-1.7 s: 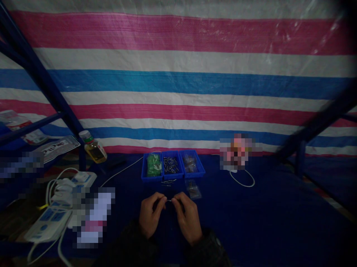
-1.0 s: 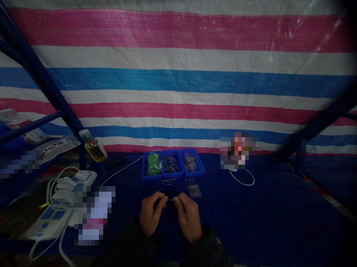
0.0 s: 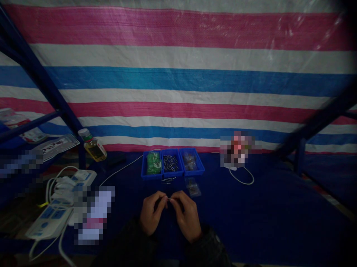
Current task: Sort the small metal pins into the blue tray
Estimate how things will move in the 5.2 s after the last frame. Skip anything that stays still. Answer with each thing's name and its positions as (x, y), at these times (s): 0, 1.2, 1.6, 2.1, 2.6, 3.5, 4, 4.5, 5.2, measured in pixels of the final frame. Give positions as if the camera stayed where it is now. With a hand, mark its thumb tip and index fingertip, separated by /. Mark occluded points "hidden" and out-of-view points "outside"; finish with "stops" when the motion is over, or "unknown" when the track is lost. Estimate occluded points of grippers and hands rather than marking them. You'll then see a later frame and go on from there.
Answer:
small metal pin: (168, 199) (168, 198) (169, 200) (178, 177) hidden hidden hidden hidden hidden
small metal pin: hidden hidden hidden hidden hidden hidden hidden (165, 183) (164, 192)
left hand: (167, 197)/(167, 206) (166, 196)/(166, 207) (168, 198)/(169, 208) (162, 194)/(164, 204) (161, 193)/(164, 203) (162, 193)/(164, 204) (163, 193)/(164, 203) (163, 193)/(164, 203) (163, 192)/(164, 193)
right hand: (173, 199)/(170, 203) (175, 199)/(169, 200) (174, 199)/(169, 207) (184, 176)/(180, 177) (172, 183)/(169, 185) (169, 187)/(167, 188) (169, 186)/(166, 189) (170, 186)/(165, 188) (169, 191)/(166, 192)

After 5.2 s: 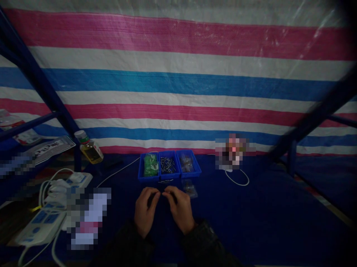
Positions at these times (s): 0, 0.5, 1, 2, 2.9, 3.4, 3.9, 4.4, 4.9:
left hand: (159, 193)/(161, 194) (161, 195)/(162, 203) (162, 196)/(163, 206) (162, 196)/(162, 206) (163, 198)/(165, 205) stops
right hand: (166, 192)/(162, 193) (169, 196)/(162, 197) (166, 199)/(161, 201) (169, 198)/(164, 201) (171, 196)/(167, 201) (170, 198)/(163, 199) (170, 197)/(165, 198) (170, 196)/(168, 205) (171, 197)/(168, 205)

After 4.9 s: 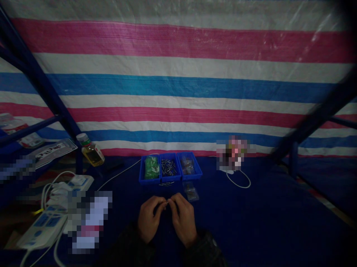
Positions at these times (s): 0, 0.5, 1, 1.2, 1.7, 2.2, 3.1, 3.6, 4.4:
left hand: (165, 202)/(168, 208) (165, 201)/(167, 205) (164, 200)/(166, 206) (163, 199)/(165, 205) (163, 199)/(165, 206) (163, 199)/(165, 205) (164, 200)/(165, 206) (164, 200)/(166, 206) (160, 197)/(161, 201)
right hand: (172, 200)/(169, 208) (172, 200)/(168, 206) (172, 200)/(168, 205) (171, 201)/(166, 203) (171, 201)/(166, 204) (171, 201)/(165, 201) (171, 201)/(167, 207) (172, 200)/(168, 206) (180, 168)/(178, 164)

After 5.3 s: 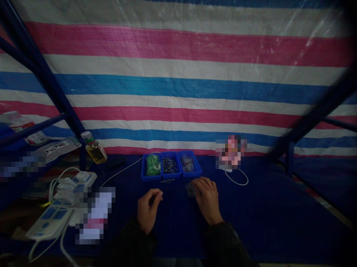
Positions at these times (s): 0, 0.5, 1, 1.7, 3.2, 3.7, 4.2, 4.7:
small clear plastic bag of parts: (191, 186) (167, 195) stops
left hand: (160, 193)/(162, 194) (165, 195)/(167, 198) (167, 197)/(168, 200) (167, 197)/(169, 199) (166, 198)/(168, 198) (166, 198)/(170, 196) (166, 197)/(168, 198) (165, 197)/(166, 198)
right hand: (196, 185)/(190, 185) (171, 197)/(167, 195) (174, 198)/(168, 200) (174, 198)/(170, 202) (174, 199)/(168, 198) (176, 198)/(174, 197) stops

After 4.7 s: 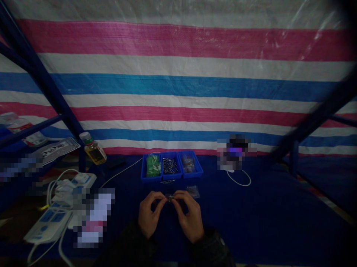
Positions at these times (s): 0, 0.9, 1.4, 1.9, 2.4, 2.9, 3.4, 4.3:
right hand: (176, 200)/(173, 201) (177, 200)/(171, 196) (174, 200)/(172, 200) (177, 199)/(175, 200) (178, 199)/(170, 195) (176, 199)/(172, 200) (176, 200)/(174, 199) (190, 191)/(186, 181)

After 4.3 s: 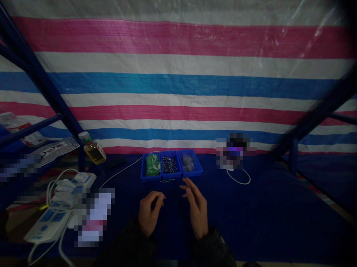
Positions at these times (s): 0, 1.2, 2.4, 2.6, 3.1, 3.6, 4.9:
small metal pin: hidden (166, 186) (167, 200) (166, 199) (167, 201) stops
left hand: (163, 195)/(166, 201) (159, 194)/(160, 188) (164, 197)/(164, 207) (164, 197)/(163, 209) (163, 196)/(162, 209) (165, 196)/(166, 204) (167, 198)/(168, 205)
right hand: (190, 190)/(186, 180) (172, 188)/(166, 187) (171, 199)/(167, 204) (172, 201)/(166, 205) (174, 199)/(170, 205) (174, 200)/(169, 204) (175, 197)/(171, 205)

